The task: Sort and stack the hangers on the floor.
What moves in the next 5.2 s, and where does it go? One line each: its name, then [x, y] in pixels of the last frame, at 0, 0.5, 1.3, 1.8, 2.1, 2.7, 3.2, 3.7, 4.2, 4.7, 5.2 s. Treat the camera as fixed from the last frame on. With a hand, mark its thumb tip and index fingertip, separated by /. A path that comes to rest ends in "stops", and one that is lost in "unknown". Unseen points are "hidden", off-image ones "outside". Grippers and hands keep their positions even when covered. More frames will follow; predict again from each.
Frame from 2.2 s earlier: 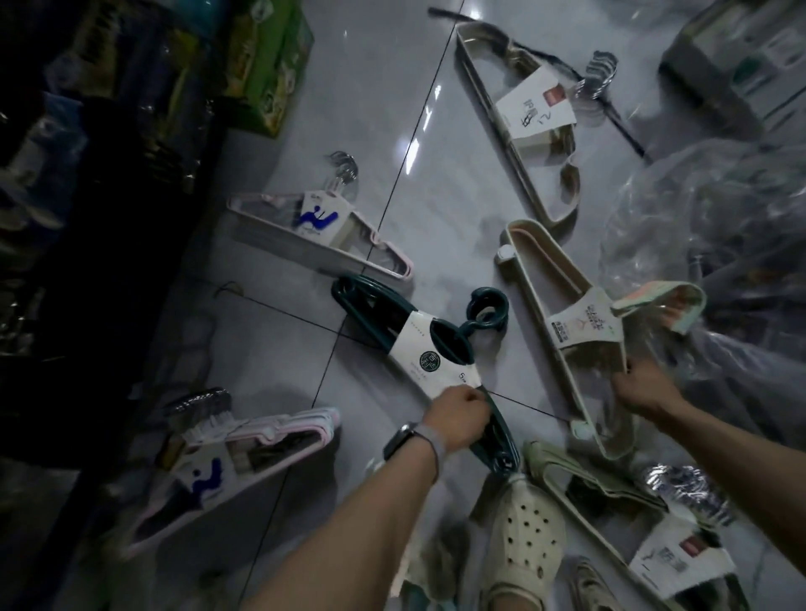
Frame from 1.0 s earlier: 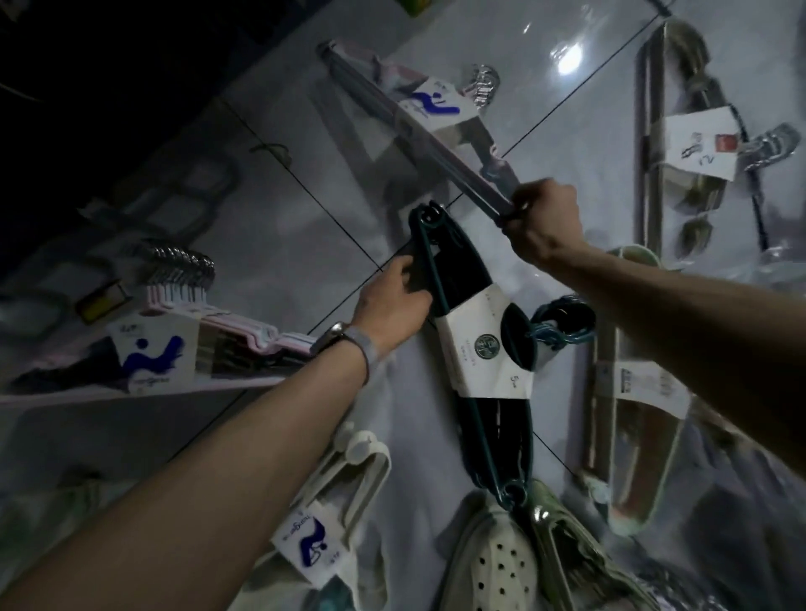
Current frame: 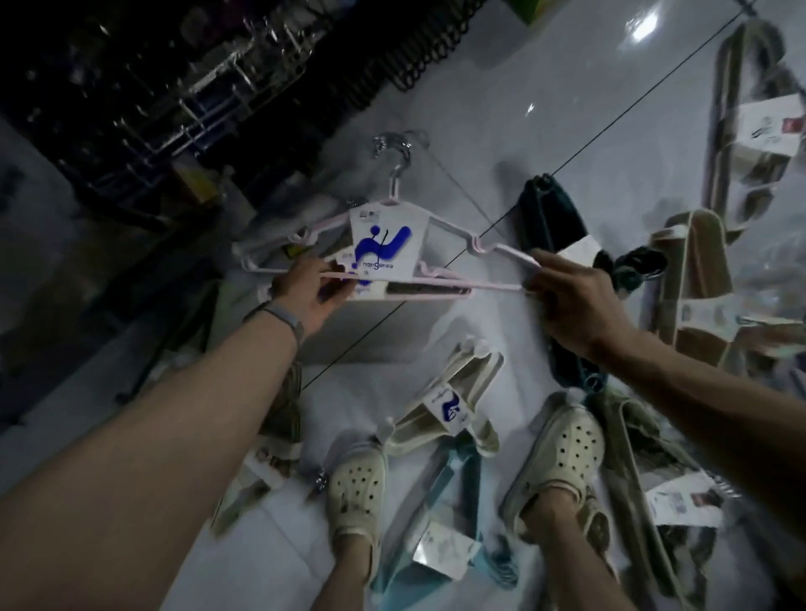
pink hanger pack with blue logo: [384, 248] [357, 274] stops
beige hanger pack with metal hooks: [762, 126] [762, 126] [762, 126] [762, 126] [762, 126] [784, 121] [770, 201] outside [788, 421] outside outside
left hand: [333, 268]/[338, 264] [315, 295]/[318, 291] [358, 324]/[357, 339] [675, 263]/[663, 248] [719, 231]/[714, 218] [715, 228]/[720, 205] outside/[801, 214] outside outside outside outside
right hand: [547, 291]/[533, 291] [468, 291]/[461, 285] [482, 316]/[491, 298] [740, 270]/[741, 269] [762, 250]/[760, 246] [762, 216]/[761, 216] outside outside outside outside outside

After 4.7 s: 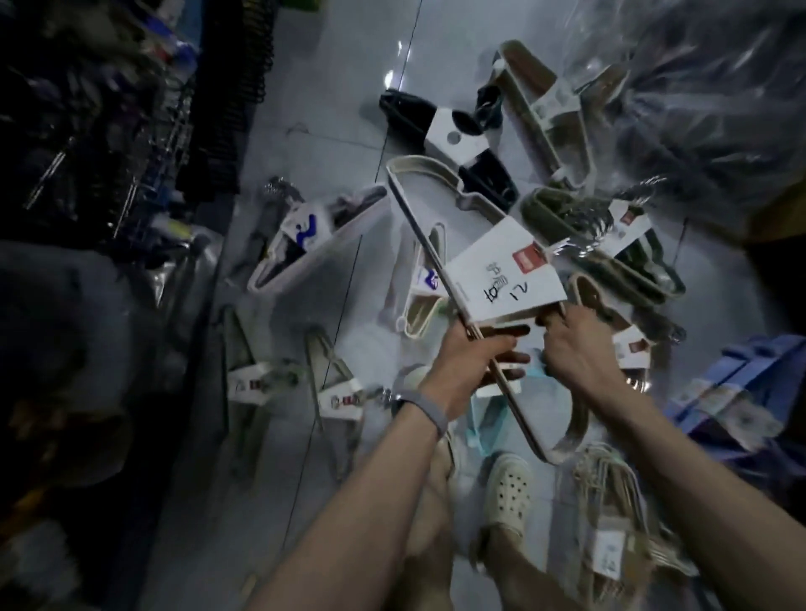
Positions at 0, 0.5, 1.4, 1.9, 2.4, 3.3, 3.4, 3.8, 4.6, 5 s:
beige hanger pack with metal hooks: [501, 277] [506, 461] [315, 501] [322, 451] [321, 408] [305, 426] stops
green hanger pack with white label: [248, 384] [248, 384] [248, 384] [248, 384] [248, 384] [255, 378] [251, 390] [234, 430] [303, 417] [324, 392]
left hand: [514, 348]/[515, 329] [506, 517]/[500, 492] [312, 537]/[314, 543] [315, 475]/[314, 482] [319, 427]/[316, 426] [248, 426]/[244, 423] [248, 434]/[245, 437] [219, 489]/[221, 501] [285, 480]/[287, 487] [310, 440]/[312, 445]
right hand: [551, 320]/[543, 338] [552, 485]/[543, 505] [350, 528]/[348, 538] [351, 488]/[351, 493] [346, 438]/[348, 437] [256, 440]/[271, 438] [251, 439]/[262, 441] [245, 471]/[255, 471] [322, 458]/[327, 458] [338, 427]/[340, 425]

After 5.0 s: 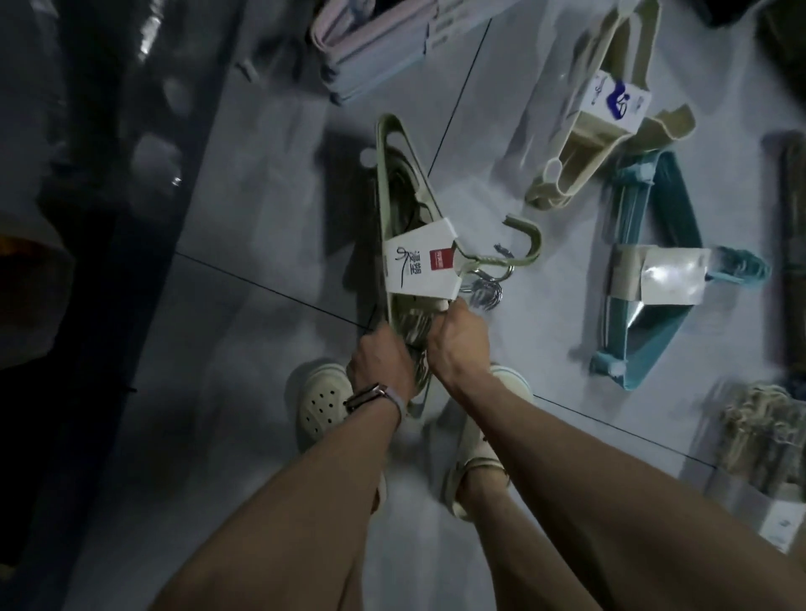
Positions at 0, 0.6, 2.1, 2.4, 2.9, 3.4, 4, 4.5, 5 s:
left hand: [394, 333]/[392, 342] [410, 332]/[387, 317] outside outside outside outside outside outside outside
right hand: [441, 317]/[438, 317] [435, 317]/[445, 303] outside outside outside outside outside outside outside

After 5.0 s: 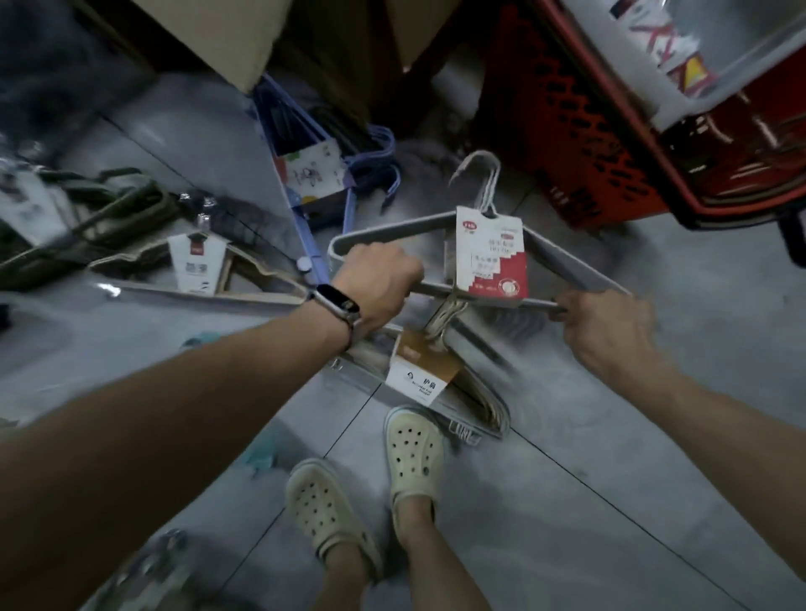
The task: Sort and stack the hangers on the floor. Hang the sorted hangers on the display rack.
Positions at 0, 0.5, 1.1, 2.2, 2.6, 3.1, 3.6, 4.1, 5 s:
grey hanger pack with red and white label: [490, 256] [306, 367] [214, 559] [181, 577] outside hidden hidden hidden hidden
left hand: [400, 276]/[409, 283] [192, 465]/[200, 463] outside outside outside unknown
right hand: [572, 320]/[561, 312] [382, 418]/[384, 389] [255, 598]/[276, 580] outside outside unknown

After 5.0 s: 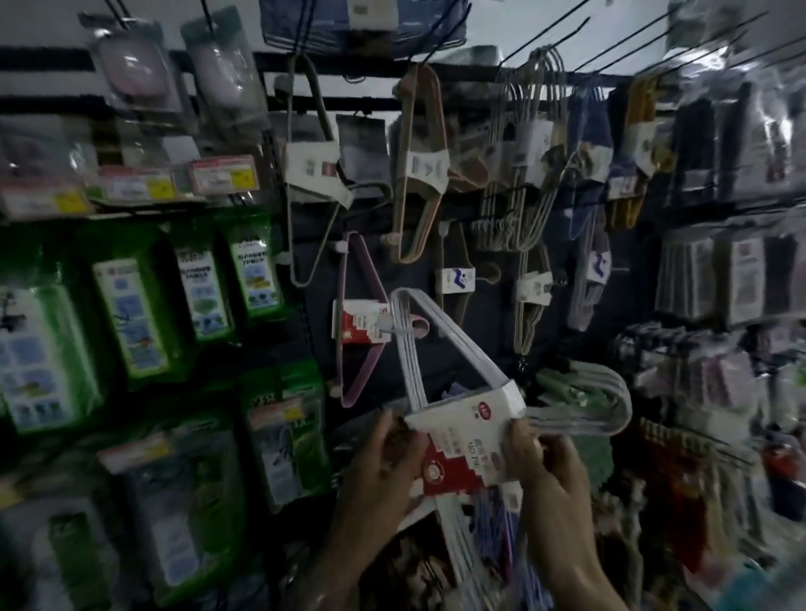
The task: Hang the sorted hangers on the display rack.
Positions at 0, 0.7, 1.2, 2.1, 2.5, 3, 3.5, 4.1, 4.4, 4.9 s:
grey hanger pack with red and white label: [463, 441] [428, 345] [416, 336] [375, 322] stops
left hand: [424, 428]/[411, 399] [367, 276]/[371, 267] [388, 293]/[372, 252] [360, 292]/[354, 264] [353, 294]/[346, 282] [362, 297]/[354, 305] [421, 364]/[418, 344] outside outside outside
right hand: [514, 417]/[505, 415] [442, 368]/[457, 364] [468, 323]/[446, 329] [400, 307]/[391, 321] [392, 306]/[386, 326] [386, 323]/[393, 336] [462, 390]/[473, 395] outside outside outside

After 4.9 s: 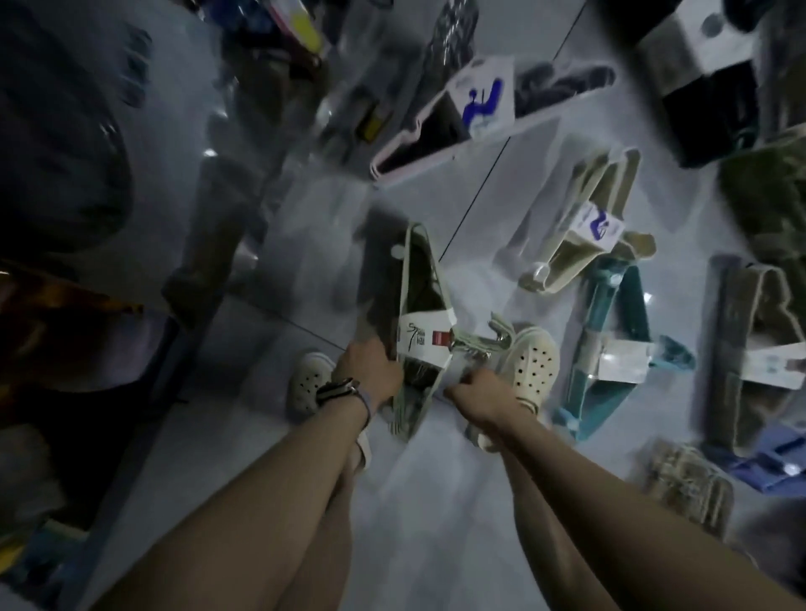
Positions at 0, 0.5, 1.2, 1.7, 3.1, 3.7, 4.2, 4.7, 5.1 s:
green hanger pack with white label: [424, 338] [426, 337] [428, 334] [491, 295] hidden hidden hidden hidden hidden
left hand: [394, 361]/[388, 364] [406, 370]/[403, 368] [406, 378]/[410, 368] [445, 456]/[465, 396] unknown
right hand: [449, 391]/[453, 401] [430, 370]/[441, 365] [443, 377]/[442, 368] [561, 443]/[526, 385] unknown

